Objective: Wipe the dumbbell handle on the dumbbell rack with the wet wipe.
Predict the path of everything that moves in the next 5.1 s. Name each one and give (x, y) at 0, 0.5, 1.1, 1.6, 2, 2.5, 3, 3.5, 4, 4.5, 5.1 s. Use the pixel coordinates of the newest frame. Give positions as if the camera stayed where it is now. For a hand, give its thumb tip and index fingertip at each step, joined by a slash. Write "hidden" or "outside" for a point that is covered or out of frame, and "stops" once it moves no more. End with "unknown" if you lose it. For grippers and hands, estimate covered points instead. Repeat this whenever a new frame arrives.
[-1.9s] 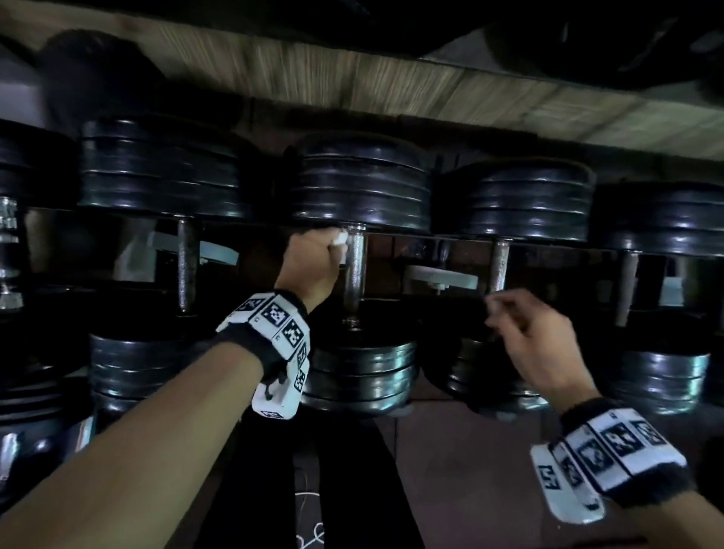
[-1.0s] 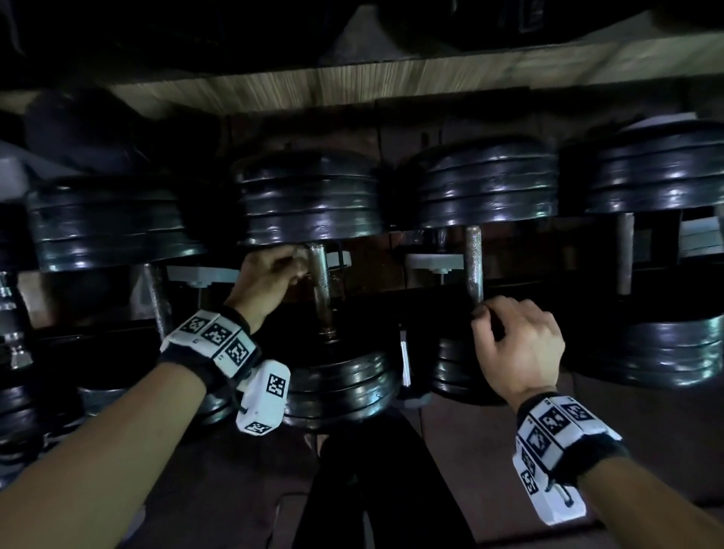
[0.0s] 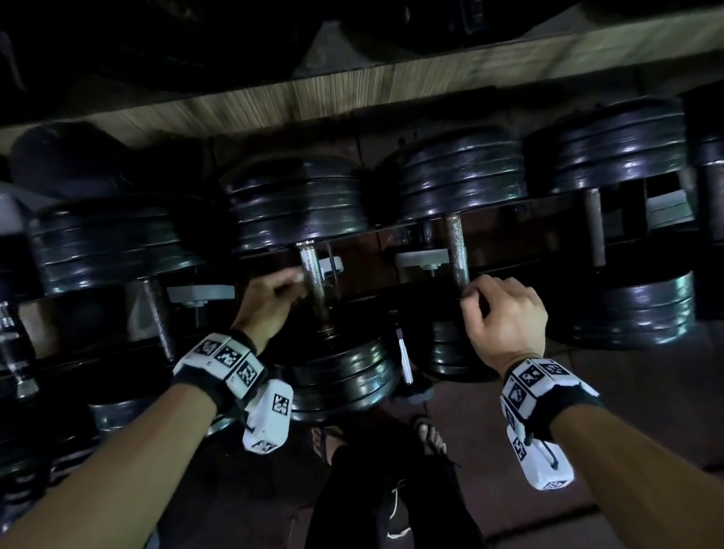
white wet wipe: (299, 277) (297, 272) (295, 266) (387, 278) (478, 290) (486, 276) (477, 293) (483, 278) (475, 291) (481, 267) (488, 240)
left hand: (305, 284)/(311, 275) (308, 321)/(313, 329) (301, 281)/(311, 275) (301, 325)/(308, 319) (471, 293)/(475, 283) (386, 307)/(365, 329) (378, 313)/(370, 327) (377, 315)/(370, 330) (475, 292)/(464, 276) (451, 288)/(448, 292) (455, 272)/(458, 275)
right hand: (472, 292)/(473, 299) (473, 292)/(472, 300) (474, 292)/(474, 303) (466, 297)/(464, 304) (487, 299)/(475, 274) (492, 275)/(488, 277) (474, 295)/(467, 295) (478, 279)/(479, 282) (479, 291)/(472, 292) (505, 274)/(489, 274) (491, 244)/(497, 250)

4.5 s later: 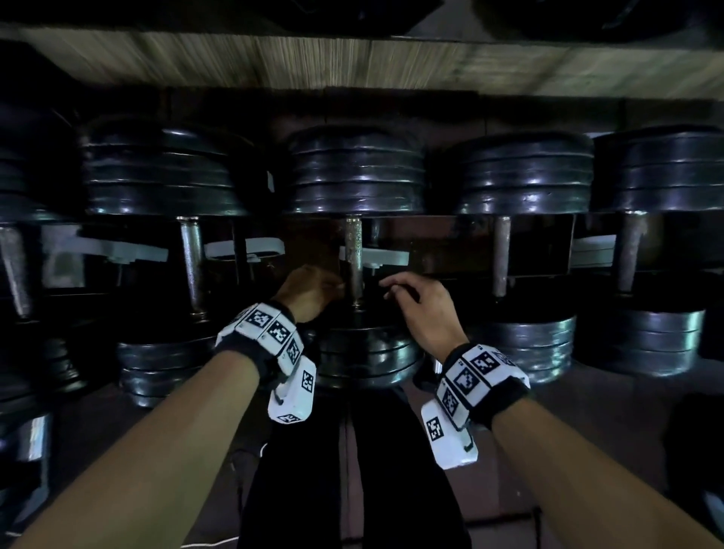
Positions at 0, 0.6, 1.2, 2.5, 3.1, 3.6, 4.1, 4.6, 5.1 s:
white wet wipe: (370, 276) (387, 250) (367, 228) (346, 224) (387, 244) (372, 248) (371, 241) (373, 272) (374, 280)
left hand: (345, 292)/(344, 296) (341, 276)/(343, 280) (329, 279)/(340, 285) (348, 236)/(353, 227) (271, 293)/(273, 288) (237, 311)/(222, 288) (236, 312)/(223, 292) stops
right hand: (397, 287)/(380, 285) (390, 254)/(393, 261) (367, 228)/(358, 229) (375, 258)/(369, 260) (385, 245)/(385, 252) (375, 250)/(364, 244) (370, 248)/(363, 240) (372, 276)/(370, 263) (373, 280)/(372, 267)

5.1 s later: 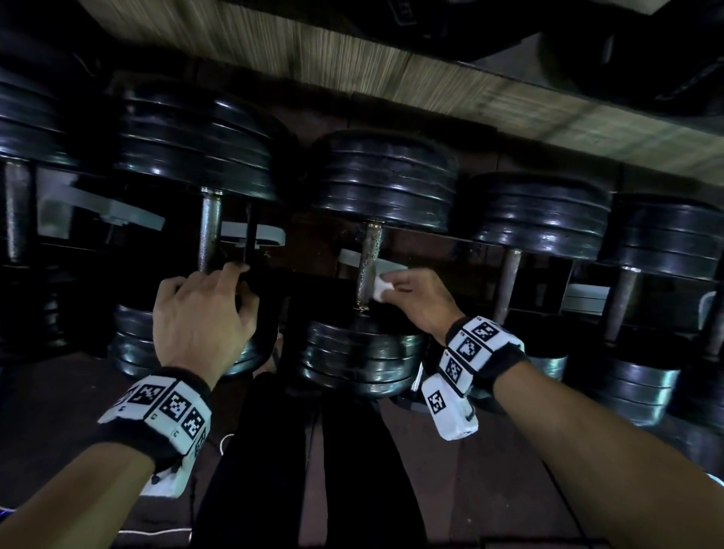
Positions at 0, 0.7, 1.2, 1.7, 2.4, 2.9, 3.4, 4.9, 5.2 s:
white wet wipe: (381, 288) (380, 238) (389, 234) (358, 294) (357, 266) hidden hidden hidden hidden
left hand: (248, 291)/(240, 273) (242, 292)/(237, 276) (242, 289)/(238, 278) (334, 304)/(340, 270) (347, 277)/(358, 291) (348, 289)/(354, 298) (350, 284)/(355, 287) (352, 291)/(358, 286) (346, 298)/(350, 289)
right hand: (381, 288)/(381, 274) (382, 253)/(377, 237) (393, 242)/(388, 226) (364, 297)/(358, 293) (518, 299)/(516, 310) (528, 303)/(523, 317) (531, 304)/(531, 322) stops

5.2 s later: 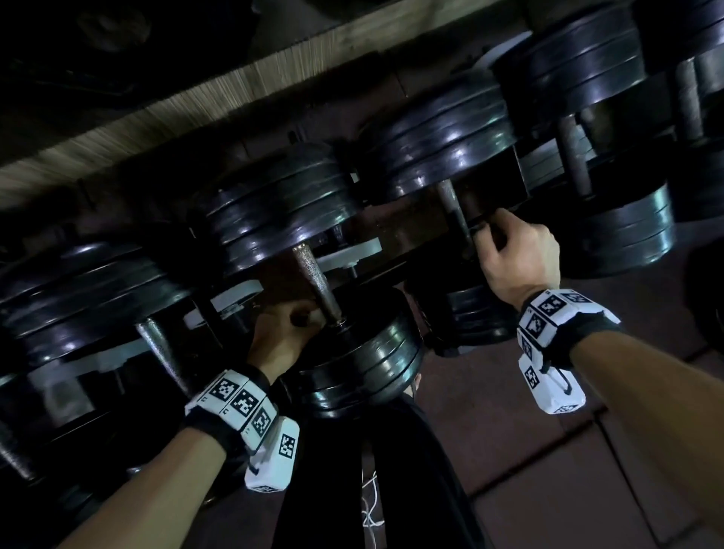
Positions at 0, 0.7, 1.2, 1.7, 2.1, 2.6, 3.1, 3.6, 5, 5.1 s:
white wet wipe: hidden hidden (434, 269) (495, 241) (471, 236) (485, 254) (484, 244) (487, 243) (476, 196) (459, 197)
left hand: (322, 321)/(321, 311) (323, 318)/(328, 315) (437, 274)/(440, 261) (442, 256)/(438, 260) (398, 288)/(391, 309) (394, 296)/(390, 313) (394, 295)/(390, 311) (452, 260)/(442, 258) (450, 244)/(453, 246) (455, 245)/(457, 244)
right hand: (479, 223)/(491, 237) (480, 230)/(488, 243) (463, 244)/(450, 227) (502, 232)/(497, 237) (478, 234)/(469, 228) (487, 253)/(483, 257) (489, 238)/(487, 245) (484, 246)/(486, 249) (474, 199)/(473, 200) (458, 196)/(455, 197)

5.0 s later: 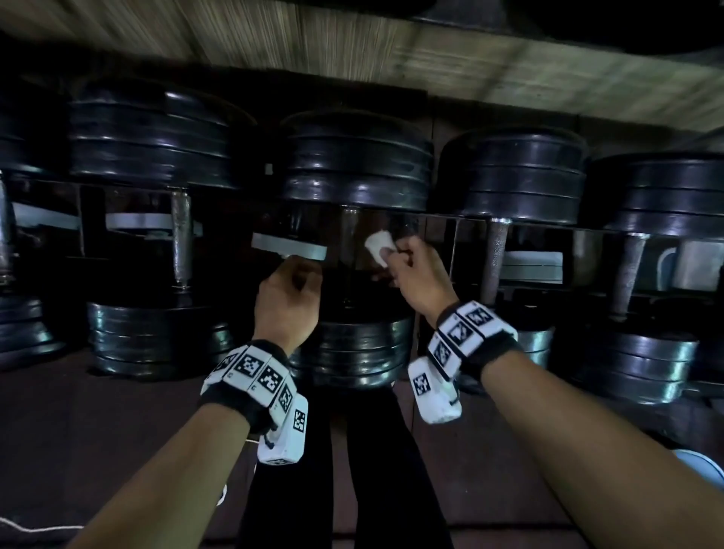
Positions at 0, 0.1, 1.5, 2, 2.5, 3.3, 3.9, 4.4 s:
white wet wipe: (380, 246) (372, 240) (347, 219) (368, 236) (377, 241) (368, 253) (365, 262) (366, 284)
left hand: (319, 271)/(323, 275) (315, 272)/(324, 275) (333, 225)/(344, 231) (366, 244)/(364, 232) (213, 274)/(210, 270) (213, 272)/(207, 278) (214, 276)/(207, 282) (214, 276)/(206, 285)
right hand: (374, 246)/(379, 248) (368, 237)/(372, 239) (360, 247)/(352, 253) (374, 250)/(376, 221) (377, 243)/(376, 239) (370, 257)/(360, 249) (368, 270)/(355, 271) (364, 284)/(361, 276)

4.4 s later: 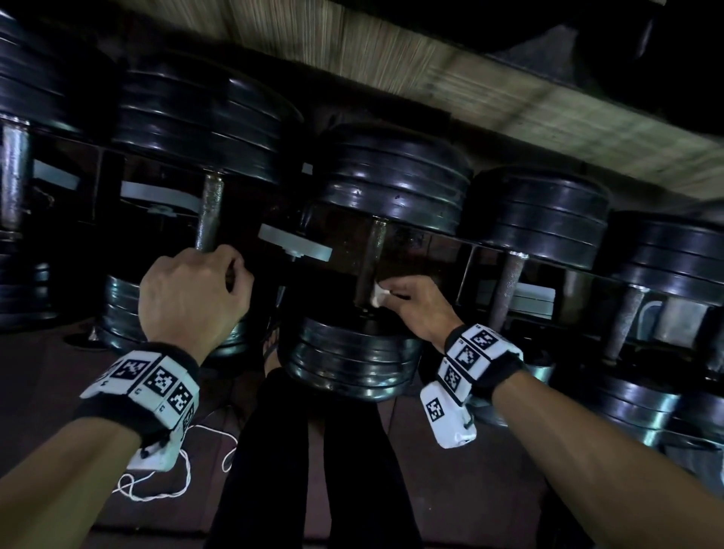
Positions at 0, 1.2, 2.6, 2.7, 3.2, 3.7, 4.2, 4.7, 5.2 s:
white wet wipe: (379, 295) (379, 285) (353, 299) (369, 297) (358, 253) (368, 246) (377, 240) (386, 233) hidden
left hand: (239, 267)/(228, 274) (238, 267)/(229, 272) (345, 301)/(349, 268) (369, 300)/(371, 283) (358, 261)/(360, 259) (350, 290)/(356, 289) (355, 263)/(364, 263) (364, 237)/(375, 230) (357, 258)/(364, 254)
right hand: (378, 295)/(375, 286) (378, 292)/(374, 292) (360, 304)/(355, 294) (379, 301)/(376, 287) (524, 331)/(506, 325) (528, 333)/(508, 330) (527, 332)/(512, 332) stops

